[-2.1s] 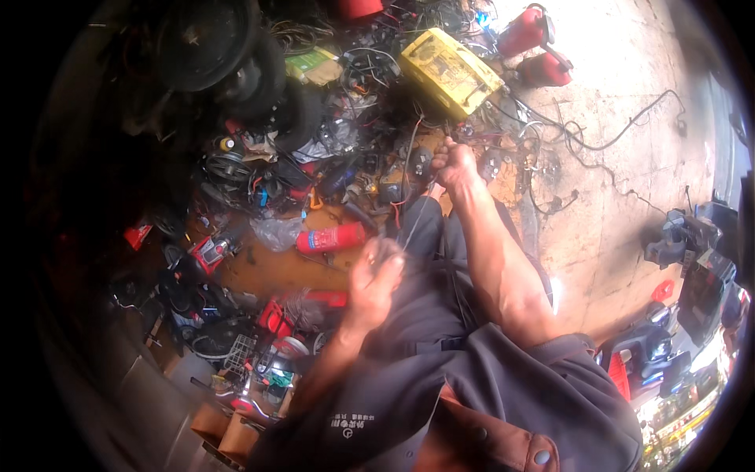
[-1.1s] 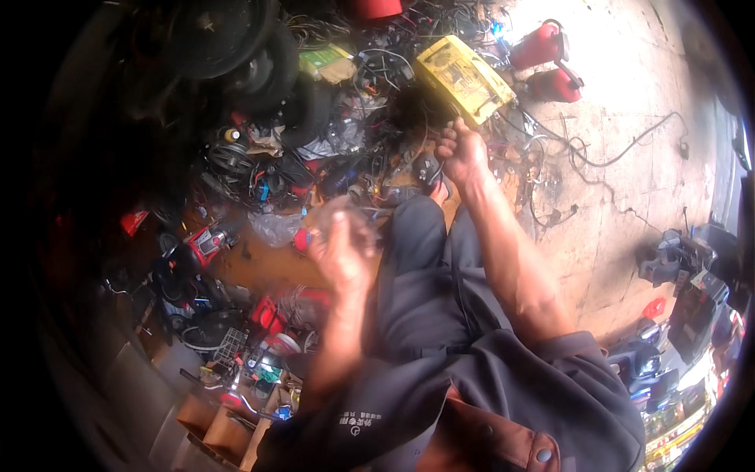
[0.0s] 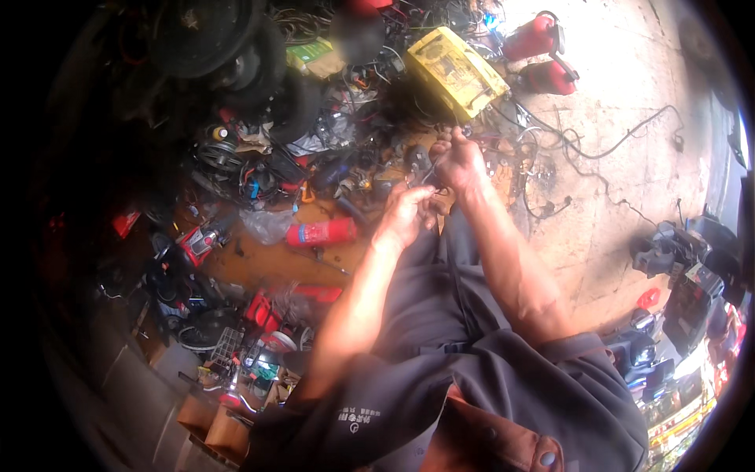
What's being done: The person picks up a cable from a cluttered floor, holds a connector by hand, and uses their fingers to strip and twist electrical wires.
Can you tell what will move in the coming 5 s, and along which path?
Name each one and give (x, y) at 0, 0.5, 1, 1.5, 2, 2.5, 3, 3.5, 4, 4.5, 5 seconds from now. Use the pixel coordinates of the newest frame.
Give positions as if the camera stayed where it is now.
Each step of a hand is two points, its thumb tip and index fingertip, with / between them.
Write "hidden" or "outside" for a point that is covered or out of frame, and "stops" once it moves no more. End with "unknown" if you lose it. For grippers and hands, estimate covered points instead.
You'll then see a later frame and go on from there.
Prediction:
thin dark cable with red and black wire ends: (429, 176) (435, 178) (430, 215) (417, 249) (452, 159) (441, 173) (440, 173) (404, 249) (430, 197) (454, 197) (457, 196)
left hand: (439, 187)/(439, 172) (429, 203)/(433, 207) (410, 277)/(405, 281) (369, 323)/(368, 329) (294, 253)/(303, 246) (421, 178)/(428, 164) (433, 193)/(433, 204) (389, 309)/(396, 305) (428, 200)/(431, 179) (454, 206)/(445, 174) (449, 213)/(452, 197)
right hand: (457, 124)/(450, 127) (452, 120)/(450, 124) (473, 116)/(474, 118) (505, 98)/(506, 101) (479, 104)/(471, 107) (450, 109)/(442, 113) (461, 106)/(454, 107) (519, 67)/(518, 71) (468, 144)/(453, 139) (466, 191)/(459, 192) (469, 177)/(467, 188)

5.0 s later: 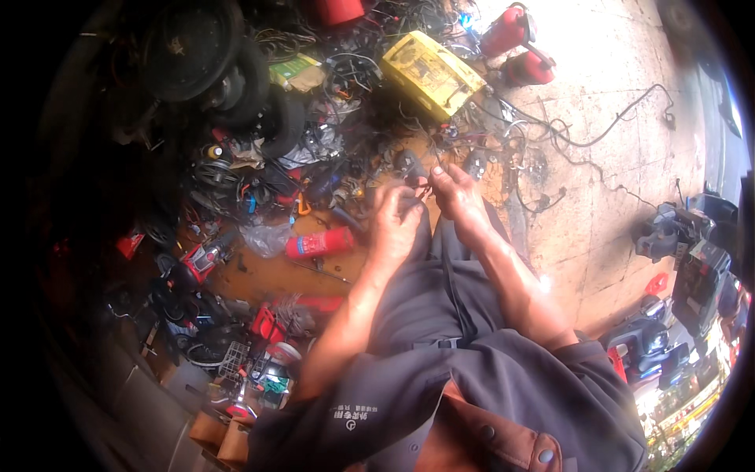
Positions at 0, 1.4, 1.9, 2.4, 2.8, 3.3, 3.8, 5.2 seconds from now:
thin dark cable with red and black wire ends: (426, 186) (396, 230) (378, 184) (460, 200) (443, 143) (440, 135) (437, 137) (453, 189)
left hand: (420, 204)/(420, 187) (396, 280)/(394, 259) (392, 201)/(393, 193) (459, 186)/(461, 182) (446, 151)/(446, 147) (445, 143)/(443, 142) (440, 141)/(432, 135) (449, 197)/(455, 191)
right hand: (435, 167)/(435, 178) (503, 115)/(497, 120) (446, 184)/(450, 178) (481, 234)/(477, 224) (545, 214)/(548, 213) (499, 199)/(508, 185) (465, 190)/(468, 191) (469, 179)/(462, 180)

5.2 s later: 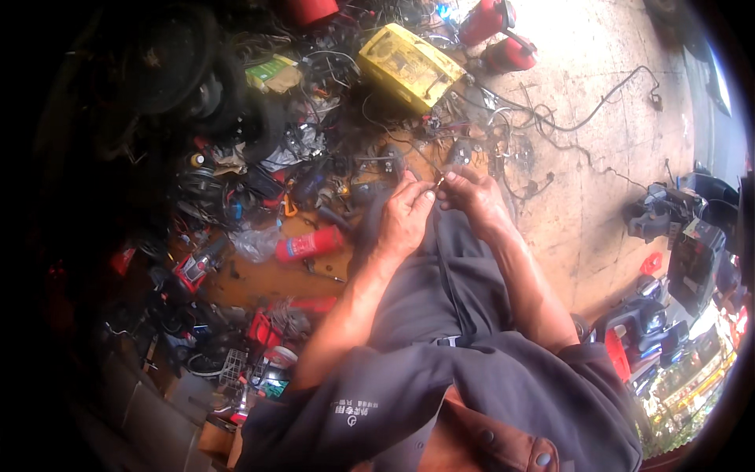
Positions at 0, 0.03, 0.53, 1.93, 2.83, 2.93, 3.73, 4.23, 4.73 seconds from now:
thin dark cable with red and black wire ends: (435, 182) (435, 182) (424, 179) (424, 169) (415, 166) (412, 164) (408, 163) (411, 165) (405, 178)
left hand: (431, 190)/(437, 184) (431, 190)/(436, 183) (419, 185)/(425, 186) (421, 172)/(424, 162) (412, 167)/(415, 165) (410, 166)/(414, 164) (406, 165)/(410, 162) (408, 167)/(412, 163) (405, 180)/(409, 178)
right hand: (451, 170)/(444, 172) (449, 171)/(443, 173) (436, 177)/(434, 177) (439, 172)/(438, 173) (429, 166)/(431, 159) (430, 171)/(429, 154) (432, 164)/(431, 155) (424, 159)/(425, 171) (409, 182)/(418, 185)

